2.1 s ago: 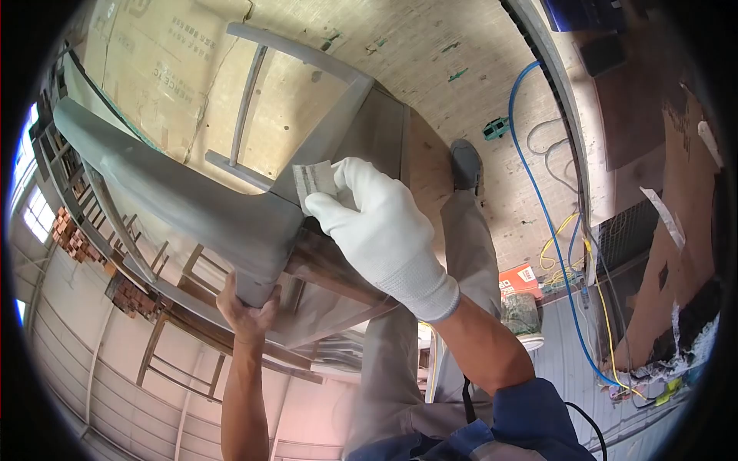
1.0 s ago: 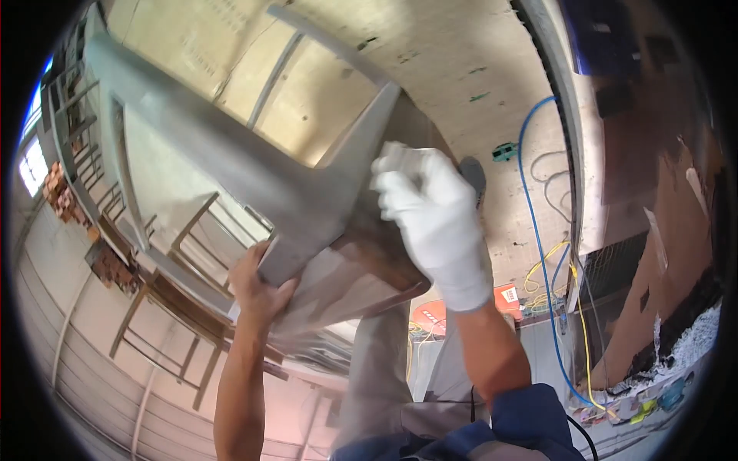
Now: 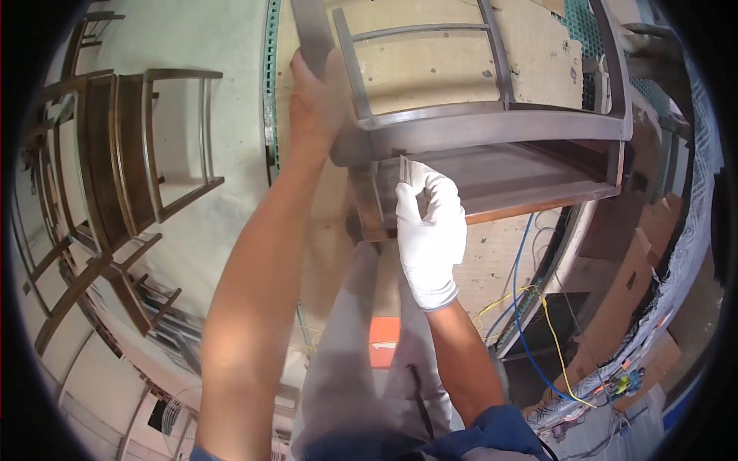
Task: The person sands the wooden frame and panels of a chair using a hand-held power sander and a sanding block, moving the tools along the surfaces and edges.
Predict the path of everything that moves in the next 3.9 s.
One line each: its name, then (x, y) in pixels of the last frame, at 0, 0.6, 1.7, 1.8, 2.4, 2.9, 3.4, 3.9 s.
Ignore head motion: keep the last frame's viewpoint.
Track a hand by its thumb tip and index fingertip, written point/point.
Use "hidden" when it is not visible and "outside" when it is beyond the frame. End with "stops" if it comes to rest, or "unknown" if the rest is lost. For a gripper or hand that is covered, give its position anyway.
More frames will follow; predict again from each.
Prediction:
grey and brown wooden chair frame: (479, 133) (450, 127) (452, 131) (454, 131) (456, 129) (460, 130) (462, 134) (456, 134)
small folded sandpaper piece: (412, 173) (394, 158) (390, 157) (389, 151) (380, 150) (375, 156) (386, 185) (384, 164)
left hand: (337, 51)/(311, 47) (350, 59)/(310, 48) (347, 52)/(320, 53) (346, 52)/(321, 55) (342, 54)/(316, 58) (340, 52)/(316, 57) stops
right hand: (403, 185)/(421, 173) (386, 167)/(407, 162) (377, 153)/(389, 163) (375, 151)/(387, 164) (373, 154)/(384, 167) (373, 163)/(385, 168) (384, 194)/(392, 192) (383, 172)/(390, 174)

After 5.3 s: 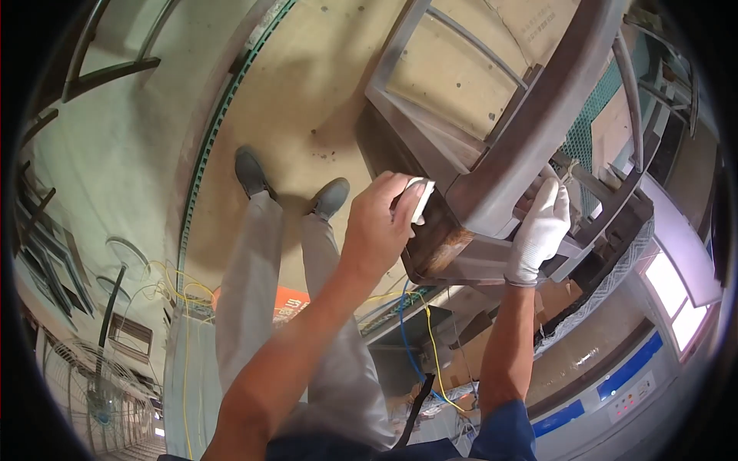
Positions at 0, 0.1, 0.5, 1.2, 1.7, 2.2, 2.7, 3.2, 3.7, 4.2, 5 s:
grey and brown wooden chair frame: (502, 167) (503, 173) (503, 174) (503, 177) (496, 189) (492, 189) (489, 191) (486, 187) (515, 184) (542, 189) (585, 293)
small folded sandpaper piece: (420, 199) (421, 191) (427, 203) (430, 204) (431, 199) (430, 202) (431, 200) (422, 217) (318, 247) hidden hidden
left hand: (414, 183)/(415, 188) (419, 180)/(426, 179) (427, 201)/(425, 197) (430, 203)/(426, 203) (437, 195)/(430, 198) (430, 200)/(425, 200) (429, 202)/(425, 203) (423, 212)/(416, 211) (326, 250)/(314, 252) (185, 365)/(185, 366) (167, 179)/(179, 176)
right hand: (551, 183)/(542, 172) (551, 180)/(540, 169) (543, 191)/(533, 187) (542, 199)/(531, 199) (541, 200)/(539, 192) (542, 199)/(536, 189) (543, 194)/(526, 194) (541, 193)/(525, 188) (514, 193)/(507, 183) (445, 137)/(446, 132) (630, 377)/(609, 356)

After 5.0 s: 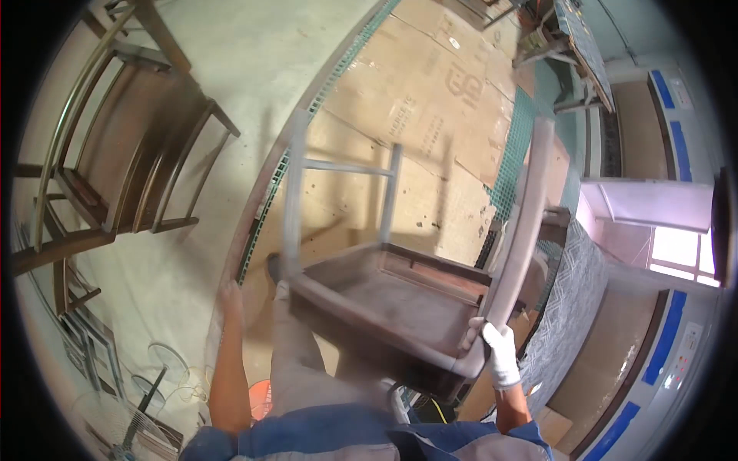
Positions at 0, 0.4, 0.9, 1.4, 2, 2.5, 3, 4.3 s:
grey and brown wooden chair frame: (398, 288) (386, 302) (357, 286) (353, 280) (395, 289) (440, 300) (443, 300) (437, 312)
small folded sandpaper piece: hidden hidden hidden hidden hidden (443, 301) (428, 308) (465, 334)
left hand: (245, 285)/(249, 286) (238, 266)/(247, 275) (225, 272)/(240, 287) (248, 260)/(253, 276) (353, 267)/(358, 275) (449, 287)/(450, 292) (433, 302)/(427, 310) (440, 317)/(439, 309)
right hand: (489, 330)/(478, 329) (509, 336)/(483, 338) (452, 282)/(440, 288) (432, 268)/(422, 275) (422, 288)/(430, 280) (458, 322)/(458, 316) (472, 307)/(466, 304) (464, 338)/(465, 335)

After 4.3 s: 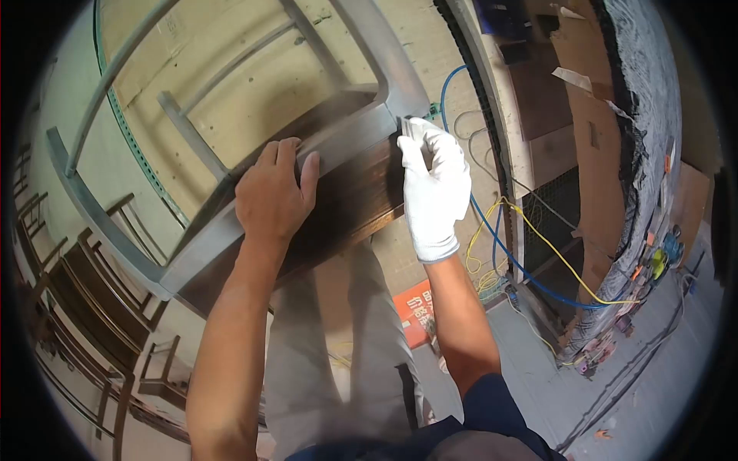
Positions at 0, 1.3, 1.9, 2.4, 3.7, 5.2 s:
grey and brown wooden chair frame: (294, 156) (298, 152) (298, 155) (297, 154) (184, 266) (172, 266)
small folded sandpaper piece: (407, 128) (403, 132) (399, 118) (406, 142) (194, 280) (190, 325)
left hand: (311, 155)/(296, 143) (321, 161)/(293, 166) (322, 165)/(295, 166) (313, 158)/(294, 159) (139, 227)/(141, 222) (194, 334)/(195, 321)
right hand: (411, 137)/(414, 127) (402, 138)/(403, 130) (392, 123)/(399, 114) (402, 142)/(406, 138) (194, 284)/(201, 284) (200, 336)/(191, 328)

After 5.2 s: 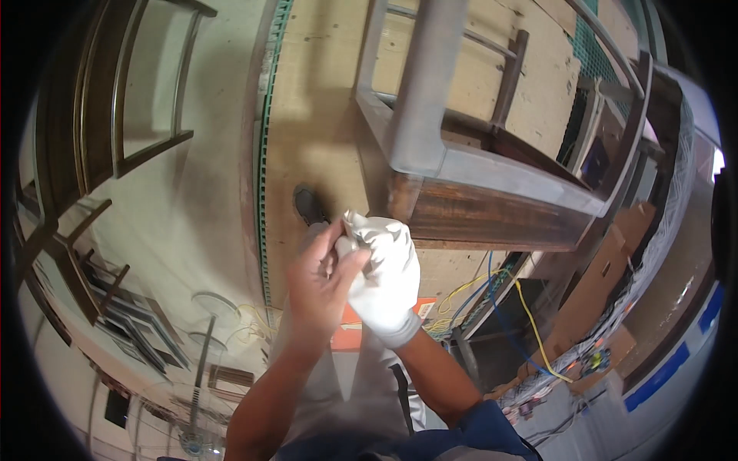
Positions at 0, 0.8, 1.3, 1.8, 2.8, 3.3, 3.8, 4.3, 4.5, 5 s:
grey and brown wooden chair frame: (490, 156) (481, 112) (485, 117) (483, 120) (479, 127) (479, 131) (501, 149) (530, 144) (530, 144) (534, 137)
small folded sandpaper piece: (347, 222) (370, 163) (385, 167) (382, 164) (381, 148) (387, 178) (314, 213) (533, 214) (584, 232) (578, 198)
left hand: (356, 240)/(357, 222) (369, 163)/(378, 165) (393, 160)/(389, 158) (388, 165)/(382, 160) (388, 146)/(384, 147) (389, 175)/(383, 174) (321, 207)/(317, 207) (519, 240)/(526, 208) (578, 253)/(590, 223) (583, 170)/(555, 175)
right hand: (351, 247)/(355, 229) (499, 111)/(505, 108) (504, 120)/(512, 112) (495, 122)/(496, 118) (489, 111)/(494, 109) (483, 107)/(486, 106) (450, 103)/(454, 99) (542, 242)/(535, 216) (586, 241)/(581, 232) (579, 200)/(575, 197)

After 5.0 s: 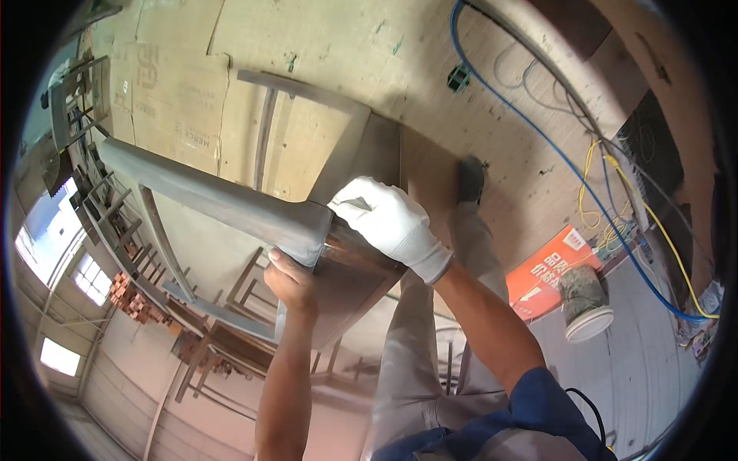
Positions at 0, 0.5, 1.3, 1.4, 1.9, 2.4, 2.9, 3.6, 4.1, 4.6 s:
grey and brown wooden chair frame: (288, 225) (288, 233) (298, 226) (297, 225) (310, 244) (323, 252) (324, 252) (323, 254) (331, 243) (329, 245)
small folded sandpaper piece: (337, 206) (308, 198) (376, 207) (375, 247) (365, 247) (367, 231) (351, 218) (355, 229) (387, 253) (397, 255)
left hand: (273, 249)/(296, 262) (271, 256)/(291, 260) (279, 245)/(294, 244) (280, 240)/(293, 236) (277, 295)/(277, 284) (280, 295)/(284, 291) stops
right hand: (342, 202)/(343, 199) (317, 199)/(318, 197) (375, 222)/(375, 215) (378, 249)/(379, 241) (364, 249)/(372, 248) (370, 238)/(375, 235) (351, 228)/(365, 221) (354, 236)/(364, 233) (388, 253)/(389, 253) (392, 254)/(398, 255)

